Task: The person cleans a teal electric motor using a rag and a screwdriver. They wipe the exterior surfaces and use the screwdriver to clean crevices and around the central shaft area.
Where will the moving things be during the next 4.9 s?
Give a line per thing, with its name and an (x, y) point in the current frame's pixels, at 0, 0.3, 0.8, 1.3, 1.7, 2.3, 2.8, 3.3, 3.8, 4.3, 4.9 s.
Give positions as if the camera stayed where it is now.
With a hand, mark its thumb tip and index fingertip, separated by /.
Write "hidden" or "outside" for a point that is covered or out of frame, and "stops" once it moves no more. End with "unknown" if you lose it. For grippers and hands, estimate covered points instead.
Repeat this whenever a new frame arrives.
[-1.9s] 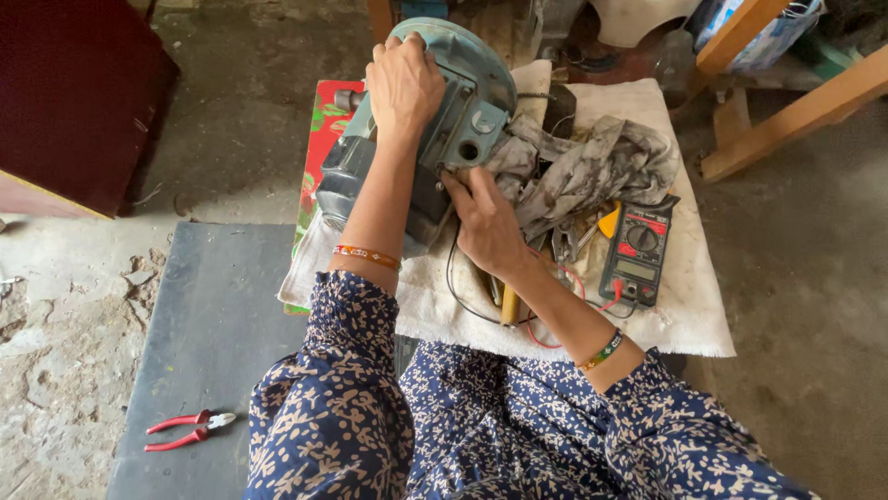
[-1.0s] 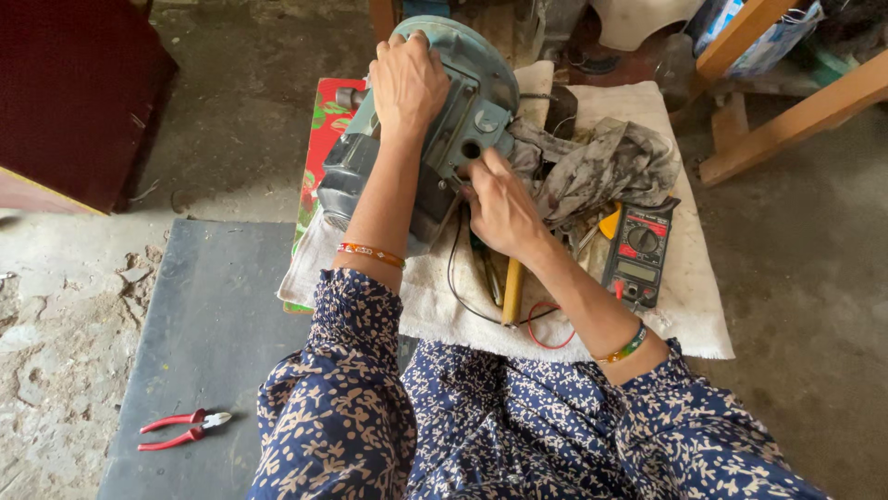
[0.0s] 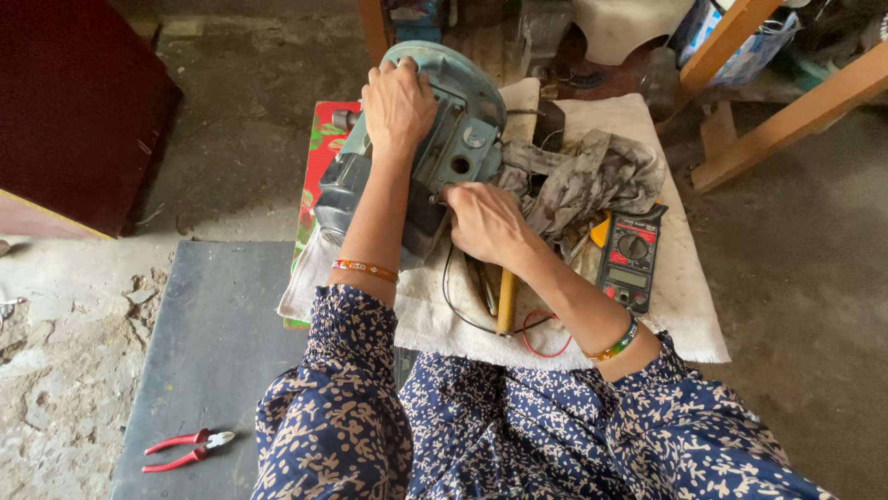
stained grey rag: (583, 183) (585, 180) (592, 177) (557, 190) (593, 178) (588, 179) (591, 180) (589, 174) (589, 176) (581, 177) (559, 176)
right hand: (471, 216)/(466, 213) (465, 210)/(468, 207) (466, 209)/(448, 198) (553, 133)/(539, 131) (467, 194)/(457, 184) (467, 219)/(450, 203) (499, 164)/(501, 155) (495, 214)/(498, 167) (516, 202)/(497, 156) (466, 193)/(453, 160) (611, 127)/(581, 111)

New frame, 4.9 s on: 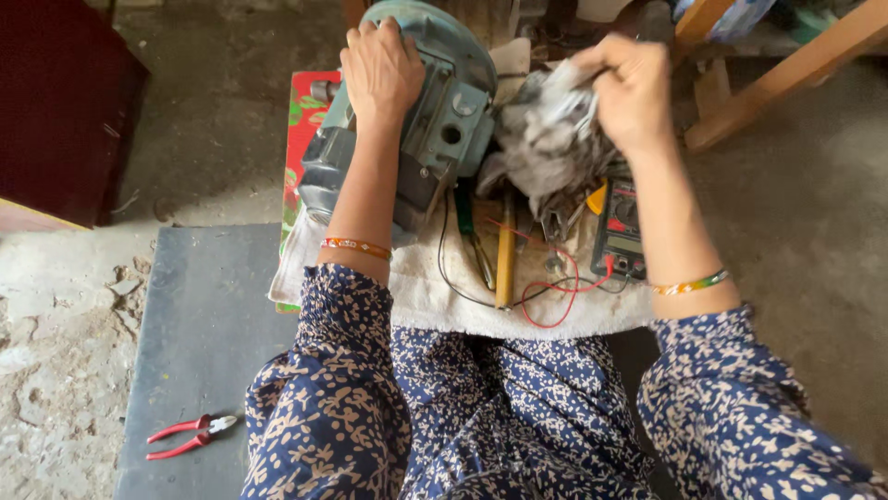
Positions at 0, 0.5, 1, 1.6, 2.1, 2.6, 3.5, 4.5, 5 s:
stained grey rag: (552, 139) (605, 127) (620, 127) stops
right hand: (607, 81)/(575, 65) (632, 75)/(604, 67) (475, 98)/(488, 75) (450, 111)/(474, 86) (455, 105)/(470, 87) (465, 109)/(466, 80) (459, 112)/(470, 87) (470, 104)/(480, 83) (456, 105)/(485, 86)

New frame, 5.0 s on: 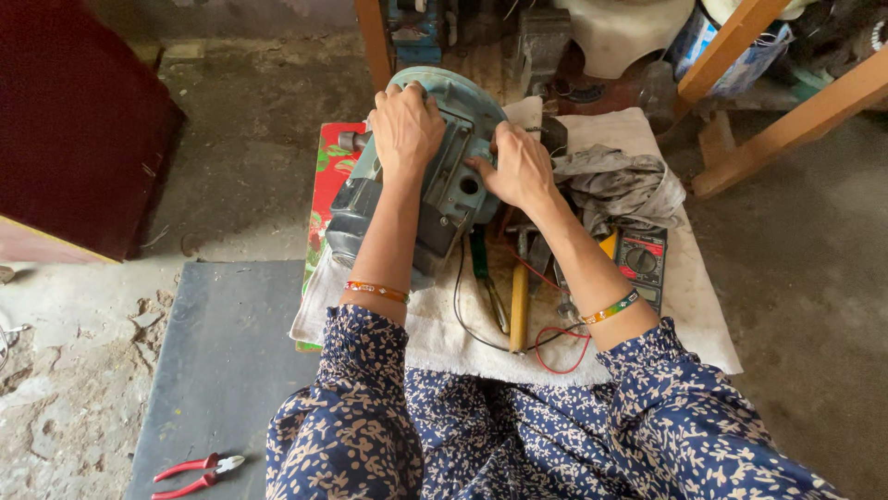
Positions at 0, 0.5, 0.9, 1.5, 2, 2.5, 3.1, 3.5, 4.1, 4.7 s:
right hand: (471, 163)/(498, 148) (471, 163)/(501, 147) (480, 168)/(483, 147) (479, 166)/(498, 146) (482, 172)/(497, 147) (487, 142)/(490, 128) (486, 166)/(484, 143) (494, 160)/(495, 148) (488, 166)/(489, 166) (539, 180)/(545, 173)

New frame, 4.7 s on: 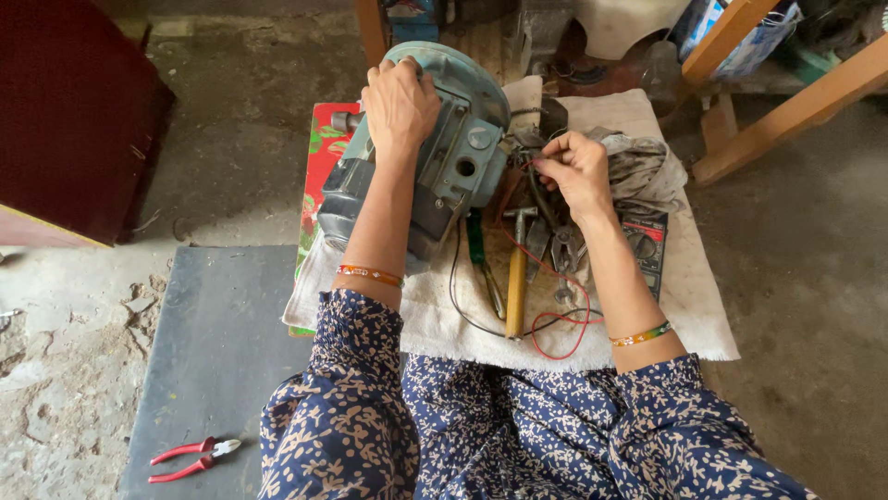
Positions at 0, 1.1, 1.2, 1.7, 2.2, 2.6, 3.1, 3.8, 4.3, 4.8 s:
right hand: (538, 162)/(544, 154) (471, 146)/(488, 123) (468, 144)/(491, 127) (469, 146)/(494, 128) (472, 144)/(495, 131) (468, 145)/(498, 127) (481, 144)/(486, 123) (475, 149)/(494, 126) (474, 147)/(497, 130) (465, 148)/(493, 128)

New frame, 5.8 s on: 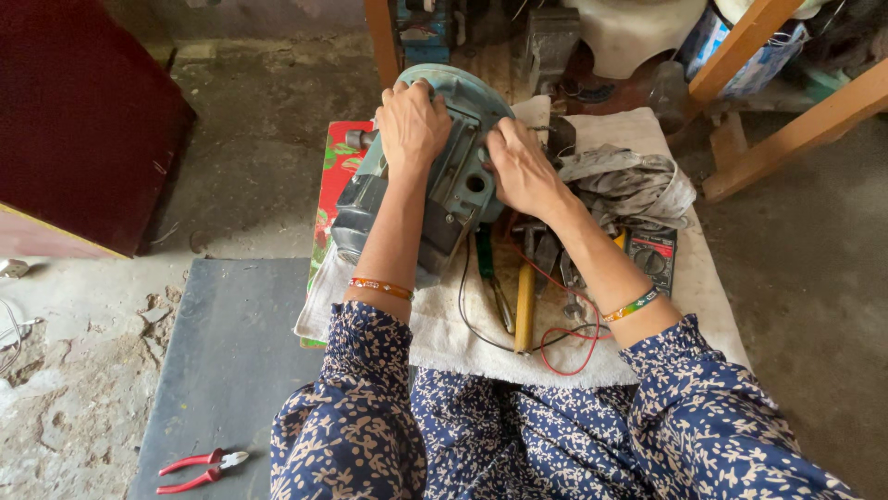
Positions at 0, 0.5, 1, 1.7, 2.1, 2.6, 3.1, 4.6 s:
round grey-blue threaded plug: (487, 154) (485, 152) (489, 151) (481, 180) (475, 181) (481, 183) (479, 181) (484, 154)
right hand: (496, 164)/(494, 148) (484, 161)/(495, 148) (492, 155)/(502, 139) (485, 170)/(486, 162) (474, 177)/(471, 163) (472, 188)/(472, 169) (469, 191)/(480, 171) (489, 162)/(479, 140)

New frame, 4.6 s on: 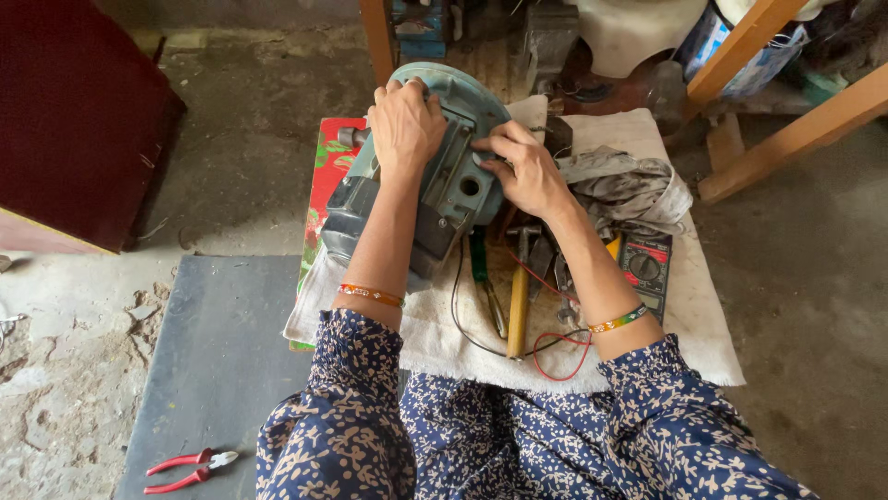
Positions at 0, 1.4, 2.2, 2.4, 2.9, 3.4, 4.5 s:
right hand: (488, 165)/(478, 144) (472, 153)/(495, 148) (476, 156)/(487, 148) (475, 157)/(482, 149) (471, 152)/(482, 149) (477, 160)/(489, 152) (469, 165)/(482, 145)

